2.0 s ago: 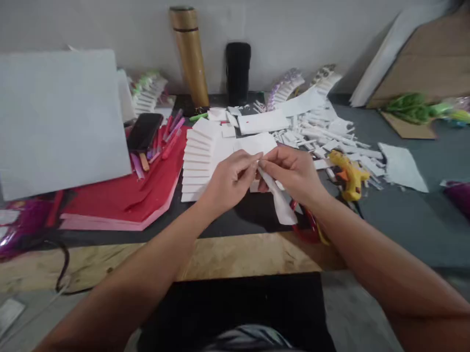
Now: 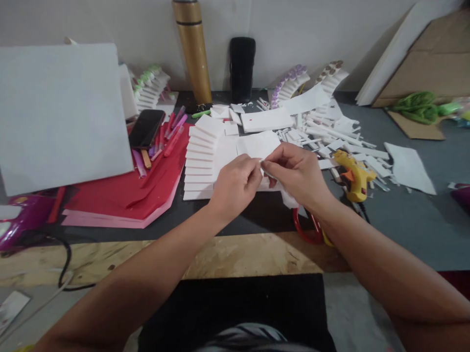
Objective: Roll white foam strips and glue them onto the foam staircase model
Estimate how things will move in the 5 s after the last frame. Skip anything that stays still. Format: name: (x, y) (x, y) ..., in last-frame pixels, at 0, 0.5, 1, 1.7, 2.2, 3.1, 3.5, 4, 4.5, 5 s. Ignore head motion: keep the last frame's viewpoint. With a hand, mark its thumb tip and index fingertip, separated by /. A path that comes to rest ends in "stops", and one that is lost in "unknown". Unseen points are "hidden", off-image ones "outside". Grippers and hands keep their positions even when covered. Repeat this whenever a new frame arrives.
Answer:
white foam strip: (263, 171) (282, 184) (280, 186) (285, 192) (284, 191) (265, 162) (282, 179) (285, 181) (280, 182) (277, 186)
left hand: (262, 166)/(259, 179) (260, 161)/(263, 174) (260, 162)/(263, 176) (254, 170)/(264, 153) (258, 168)/(276, 159) (258, 161)/(264, 162) (255, 159)/(263, 160) stops
right hand: (260, 165)/(268, 170) (264, 155)/(266, 165) (260, 161)/(265, 166) (263, 167)/(266, 170) (262, 165)/(266, 169) (256, 166)/(267, 167) (266, 150)/(267, 162) (263, 154)/(259, 162) (258, 162)/(266, 166) (254, 162)/(266, 169)

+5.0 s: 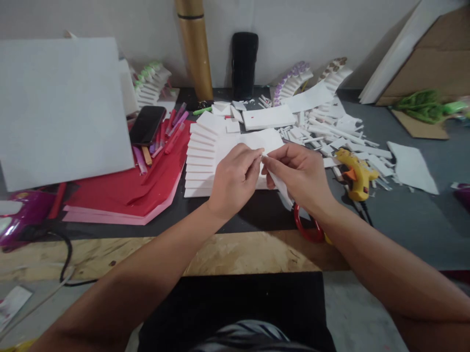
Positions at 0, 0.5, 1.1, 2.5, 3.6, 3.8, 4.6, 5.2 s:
white foam strip: (279, 184) (278, 179) (281, 175) (279, 174) (268, 155) (265, 156) (279, 167) (264, 154)
right hand: (257, 159)/(268, 166) (261, 160)/(267, 164) (263, 159)/(270, 163) (268, 149)/(265, 163) (266, 157)/(268, 167) (265, 160)/(269, 171) (275, 140)/(261, 157) (263, 157)/(269, 165)

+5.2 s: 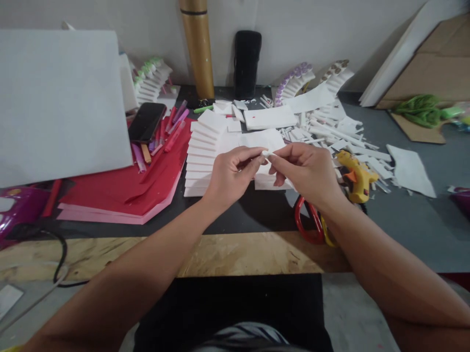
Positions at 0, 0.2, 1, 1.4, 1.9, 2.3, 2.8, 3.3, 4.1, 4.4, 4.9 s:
white foam strip: (267, 154) (268, 153) (267, 155) (268, 155) (272, 158) (280, 169) (277, 170) (267, 159) (269, 157) (268, 158) (280, 160)
right hand: (266, 157)/(271, 165) (268, 158)/(273, 166) (268, 157)/(270, 164) (265, 157)/(272, 163) (269, 163)/(270, 168) (277, 142)/(265, 156) (264, 159)/(264, 158) (270, 162)/(271, 169) stops

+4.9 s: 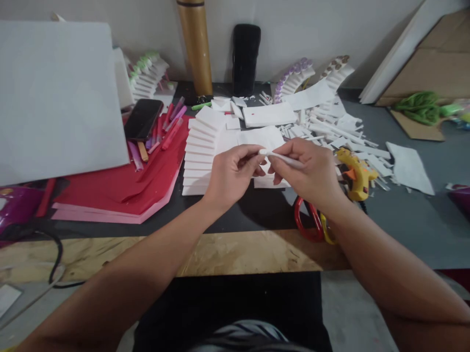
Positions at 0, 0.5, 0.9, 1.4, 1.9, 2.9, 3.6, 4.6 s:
white foam strip: (279, 157) (281, 163) (281, 163) (282, 169) (275, 167) (275, 157) (276, 163) (271, 163)
left hand: (272, 156)/(270, 155) (268, 159)/(273, 152) (278, 164)/(272, 160) (272, 162)/(271, 158) (274, 160)/(270, 158) (268, 157)/(266, 155) (274, 163)/(268, 156) (270, 155)/(265, 152)
right hand: (268, 159)/(272, 165) (272, 164)/(273, 169) (268, 165)/(271, 171) (275, 142)/(268, 161) (264, 160)/(262, 159) (266, 160)/(269, 165) (270, 164)/(271, 176) (266, 153)/(267, 173)

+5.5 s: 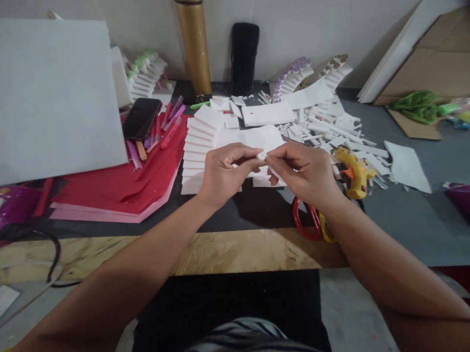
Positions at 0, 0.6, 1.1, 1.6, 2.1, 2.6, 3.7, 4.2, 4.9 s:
left hand: (273, 160)/(265, 157) (270, 165)/(267, 161) (273, 160)/(268, 155) (269, 158)/(271, 156) (263, 155)/(266, 153) (269, 157)/(268, 154) (273, 159)/(267, 153) (266, 155)/(263, 149) (266, 157)/(263, 149)
right hand: (267, 160)/(267, 168) (264, 162)/(268, 170) (261, 160)/(268, 160) (267, 157)/(270, 162) (264, 153)/(265, 157) (265, 160)/(271, 164) (266, 160)/(272, 163) (276, 136)/(267, 151) (262, 157)/(255, 155)

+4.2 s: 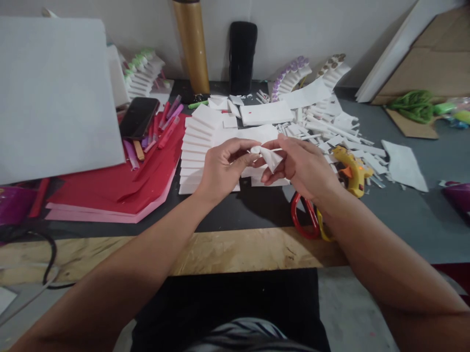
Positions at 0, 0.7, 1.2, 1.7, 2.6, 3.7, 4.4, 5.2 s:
white foam strip: (266, 155) (257, 151) (260, 153) (259, 154) (258, 154) (257, 159) (259, 159) (264, 154)
left hand: (263, 154)/(261, 148) (264, 156)/(261, 149) (268, 156)/(263, 150) (264, 160)/(262, 151) (265, 158)/(257, 153) (273, 163)/(261, 159) (260, 163)/(265, 157) (261, 157)/(260, 155)
right hand: (274, 135)/(264, 150) (260, 156)/(253, 154) (270, 159)/(259, 159) (267, 160)/(258, 161) (262, 156)/(256, 157) (264, 162)/(259, 168) (263, 160)/(263, 167) (271, 137)/(267, 153)

